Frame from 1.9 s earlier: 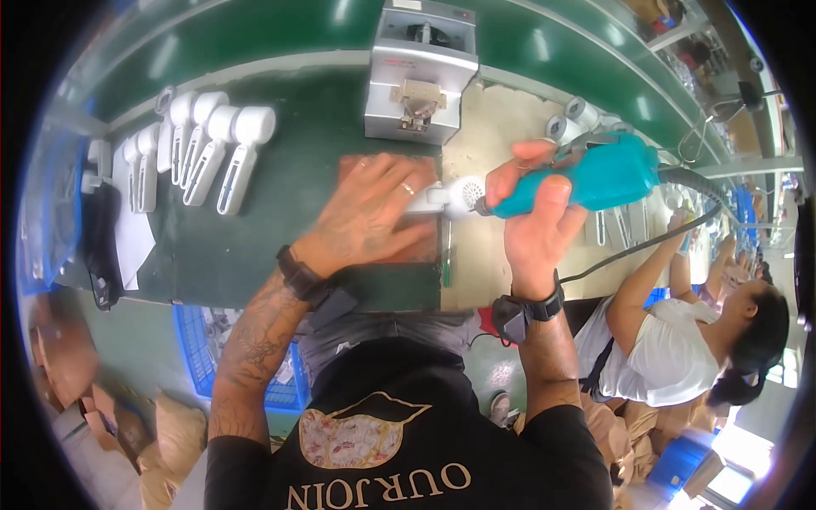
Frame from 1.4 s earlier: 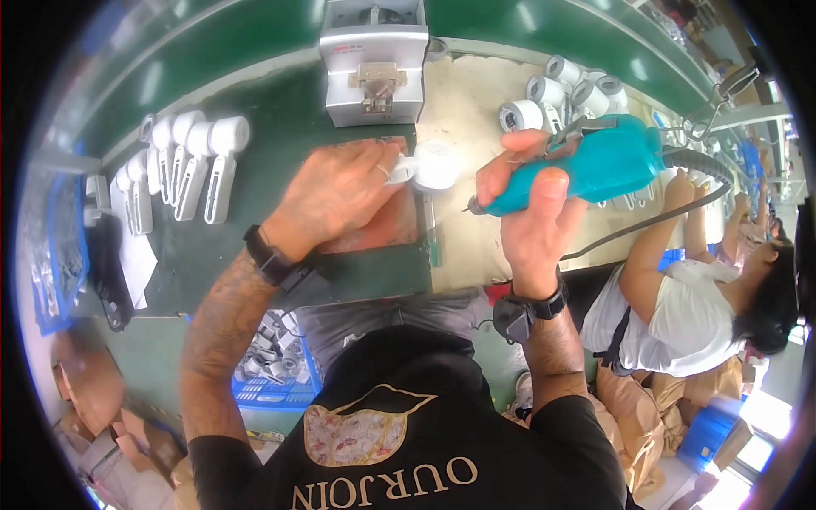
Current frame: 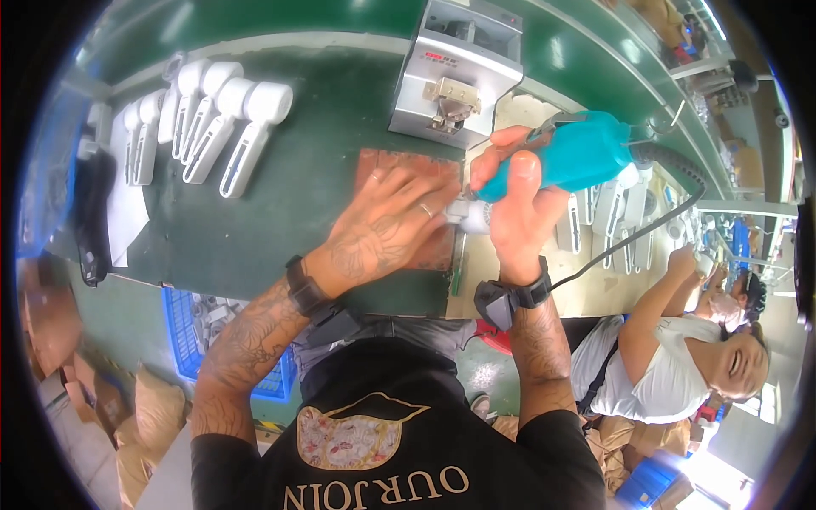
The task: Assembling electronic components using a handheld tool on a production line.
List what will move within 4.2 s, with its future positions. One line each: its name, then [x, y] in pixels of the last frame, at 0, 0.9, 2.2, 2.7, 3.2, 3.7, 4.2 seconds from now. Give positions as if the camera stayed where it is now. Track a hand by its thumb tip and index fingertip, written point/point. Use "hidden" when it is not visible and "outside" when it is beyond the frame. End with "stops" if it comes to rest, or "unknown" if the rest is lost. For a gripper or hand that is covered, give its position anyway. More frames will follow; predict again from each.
teal electric screwdriver: [561, 158] [538, 66] [572, 189] [562, 189] [562, 200] [604, 317] [593, 314]
white handheld fan: [449, 212] [455, 211] [453, 206] [453, 207] [446, 203] [443, 222] [406, 196]
left hand: [436, 224]/[454, 190] [439, 220]/[460, 186] [452, 245]/[461, 167] [450, 245]/[456, 169] [445, 219]/[449, 163] [411, 243]/[416, 208] [363, 233]/[359, 202]
right hand: [528, 155]/[500, 137] [495, 48]/[475, 52] [543, 182]/[510, 151] [527, 188]/[501, 157] [527, 197]/[504, 179] [599, 338]/[568, 268] [596, 333]/[564, 267]

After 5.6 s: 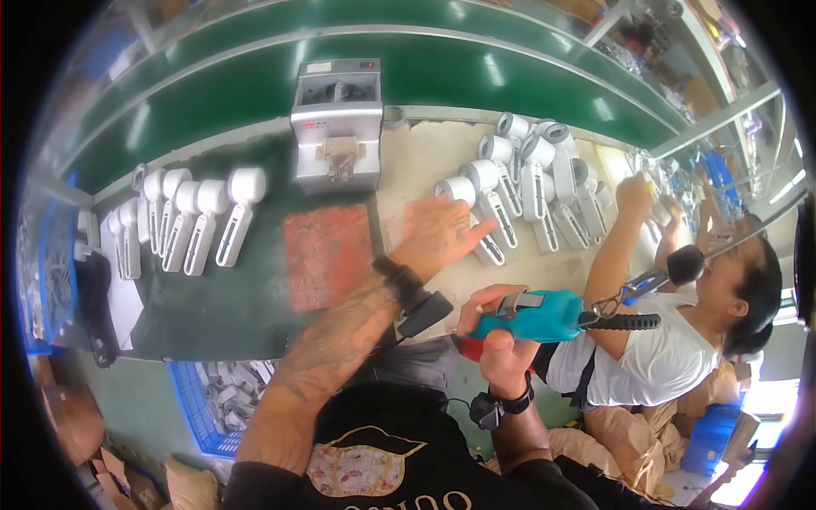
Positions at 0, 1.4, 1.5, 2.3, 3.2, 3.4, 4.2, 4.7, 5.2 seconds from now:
teal electric screwdriver: [529, 316] [362, 101] [364, 102] [408, 173] [367, 103] [385, 127] [420, 195] [466, 251] [510, 298]
white handheld fan: [469, 219] [353, 252] [356, 252] [358, 253] [360, 249] [365, 246] [365, 245] [364, 274] [243, 204]
left hand: [490, 229]/[455, 221] [371, 264]/[365, 230] [372, 265]/[366, 230] [368, 261]/[359, 231] [365, 261]/[360, 226] [355, 253]/[355, 223] [354, 249]/[356, 224] [352, 296]/[354, 271] [250, 223]/[239, 198]
right hand: [497, 346]/[478, 296] [331, 112]/[330, 116] [332, 114]/[330, 117] [370, 185]/[367, 177] [336, 108]/[332, 117] [345, 131]/[343, 137] [383, 206]/[376, 206] [449, 257]/[418, 234] [492, 326]/[462, 278]

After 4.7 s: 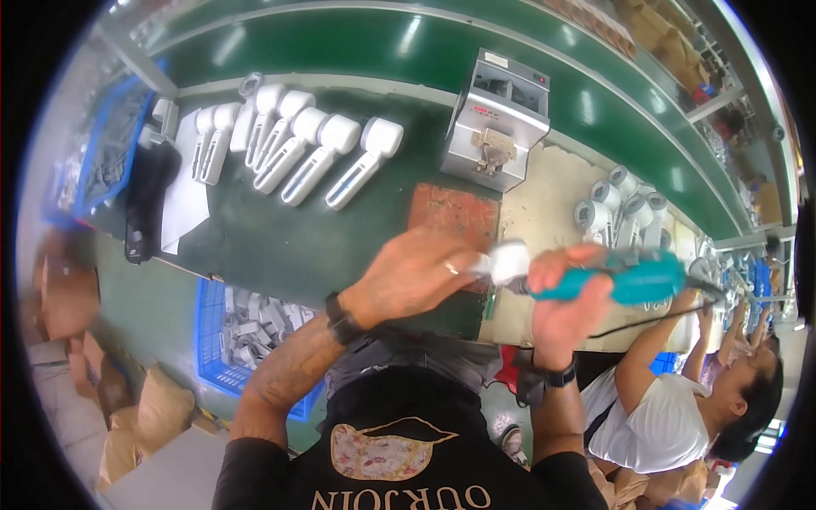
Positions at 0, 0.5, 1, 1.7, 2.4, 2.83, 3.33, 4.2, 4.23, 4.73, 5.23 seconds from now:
teal electric screwdriver: [609, 280] [616, 329] [621, 355] [624, 309] [558, 110] [584, 167] [578, 177] [588, 192] stops
white handheld fan: [482, 265] [378, 152] [376, 164] stops
white handheld fan: [593, 226] [593, 226] [593, 242] [504, 243] [484, 230] [489, 229] stops
left hand: [462, 281]/[478, 259] [381, 173]/[382, 145] [610, 253]/[589, 226] [496, 254]/[494, 235] [488, 246]/[493, 211] [487, 244]/[491, 211] [487, 245]/[492, 213] [487, 237]/[490, 212] [486, 236]/[489, 212] [479, 232]/[484, 217] [484, 238]/[492, 212]
right hand: [602, 281]/[568, 251] [606, 347]/[579, 300] [603, 371]/[584, 326] [612, 323]/[580, 278] [532, 101]/[517, 103] [549, 154]/[531, 152] [549, 171]/[530, 163] [584, 187]/[543, 166] [581, 187]/[541, 165] [568, 191]/[533, 168] [563, 179]/[542, 167]

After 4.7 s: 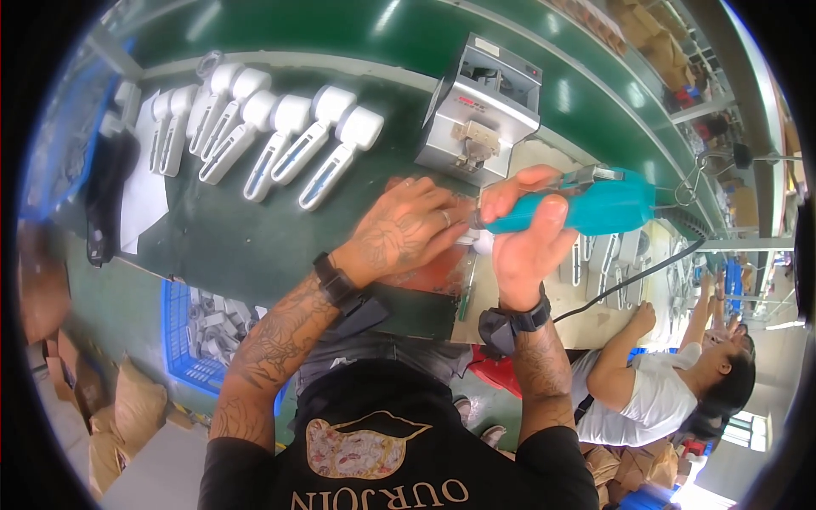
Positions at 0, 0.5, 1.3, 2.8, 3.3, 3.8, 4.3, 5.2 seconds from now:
teal electric screwdriver: [576, 208] [576, 198] [558, 191] [567, 217] [557, 212] [591, 329] [600, 356] [584, 369]
white handheld fan: [469, 236] [467, 232] [465, 231] [468, 234] [462, 235] [362, 161] [377, 163] [360, 162]
white handheld fan: [589, 234] [589, 234] [589, 234] [589, 234] [589, 234] [589, 234] [589, 234] [565, 231]
left hand: [453, 231]/[460, 215] [459, 237]/[468, 210] [459, 238]/[468, 208] [450, 235]/[469, 212] [452, 242]/[471, 221] [359, 184]/[342, 179] [373, 182]/[352, 184] [572, 237]/[556, 222]
right hand: [561, 206]/[521, 172] [554, 188]/[528, 169] [528, 178]/[508, 183] [538, 211]/[515, 194] [539, 214]/[514, 205] [576, 337]/[552, 294] [585, 369]/[565, 322] [546, 371]/[554, 340]

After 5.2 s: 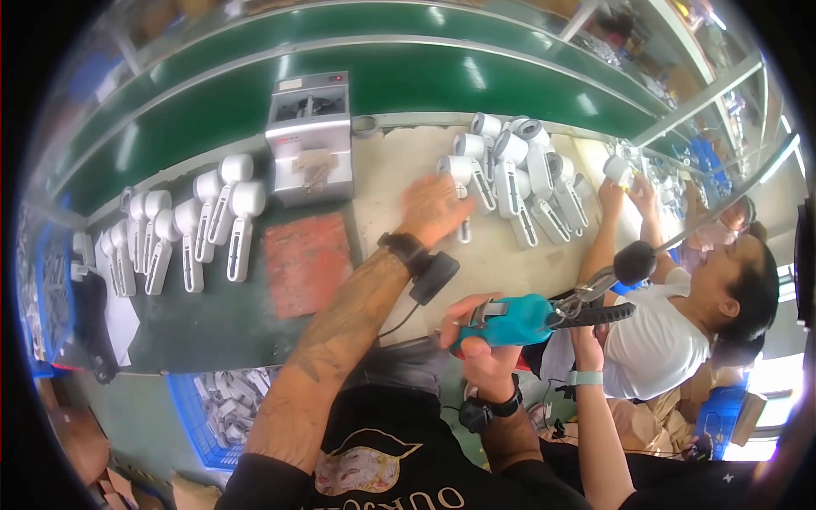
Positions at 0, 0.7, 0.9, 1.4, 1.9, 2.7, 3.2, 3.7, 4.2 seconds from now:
teal electric screwdriver: [504, 323] [446, 218] [395, 206] [389, 209] [386, 210] [376, 130] [335, 107] [375, 159] [372, 164]
white handheld fan: [456, 195] [347, 261] [341, 265] [337, 268] [339, 270] [334, 245] [328, 246] stops
left hand: [470, 197]/[450, 191] [351, 272]/[345, 251] [351, 276]/[342, 251] [351, 274]/[334, 257] [350, 277]/[332, 265] [344, 257]/[339, 232] stops
right hand: [454, 342]/[455, 306] [412, 238]/[393, 206] [365, 225]/[352, 193] [365, 222]/[348, 196] [347, 232]/[343, 199] [346, 132]/[332, 130] [308, 117]/[303, 127] [341, 169]/[339, 166] [341, 177]/[339, 187]

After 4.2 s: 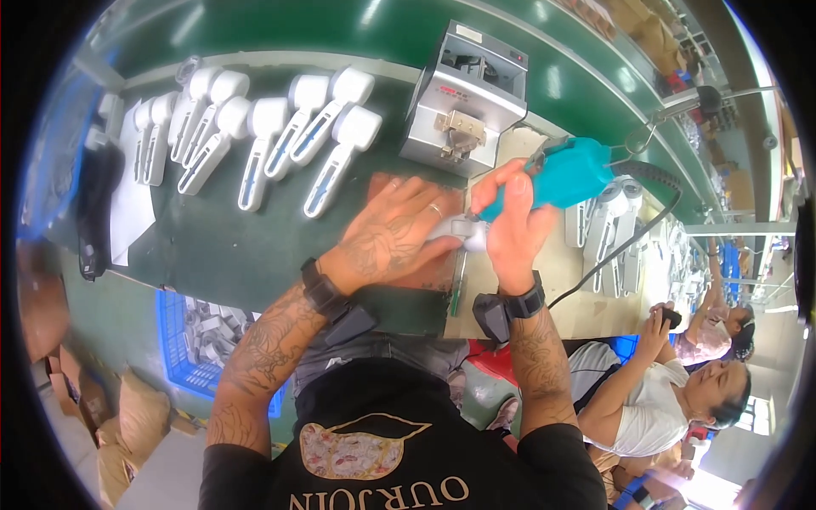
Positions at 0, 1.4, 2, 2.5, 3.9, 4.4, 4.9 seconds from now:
teal electric screwdriver: [551, 178] [565, 213] [558, 217] [587, 304] [556, 318] [564, 294] [619, 278]
white handheld fan: [454, 229] [457, 232] [459, 240] [453, 256] [170, 201] stops
white handheld fan: [598, 217] [598, 217] [598, 217] [598, 217] [601, 204] [610, 249] [485, 262]
left hand: [452, 244]/[452, 208] [441, 232]/[454, 210] [438, 242]/[455, 221] [426, 270]/[435, 250] [607, 229]/[592, 211] [571, 235]/[566, 213] [449, 257]/[456, 242]
right hand: [519, 174]/[497, 177] [536, 206]/[510, 187] [533, 219]/[511, 205] [570, 312]/[557, 269] [524, 328]/[539, 299] [538, 311]/[557, 281] [611, 289]/[581, 237]

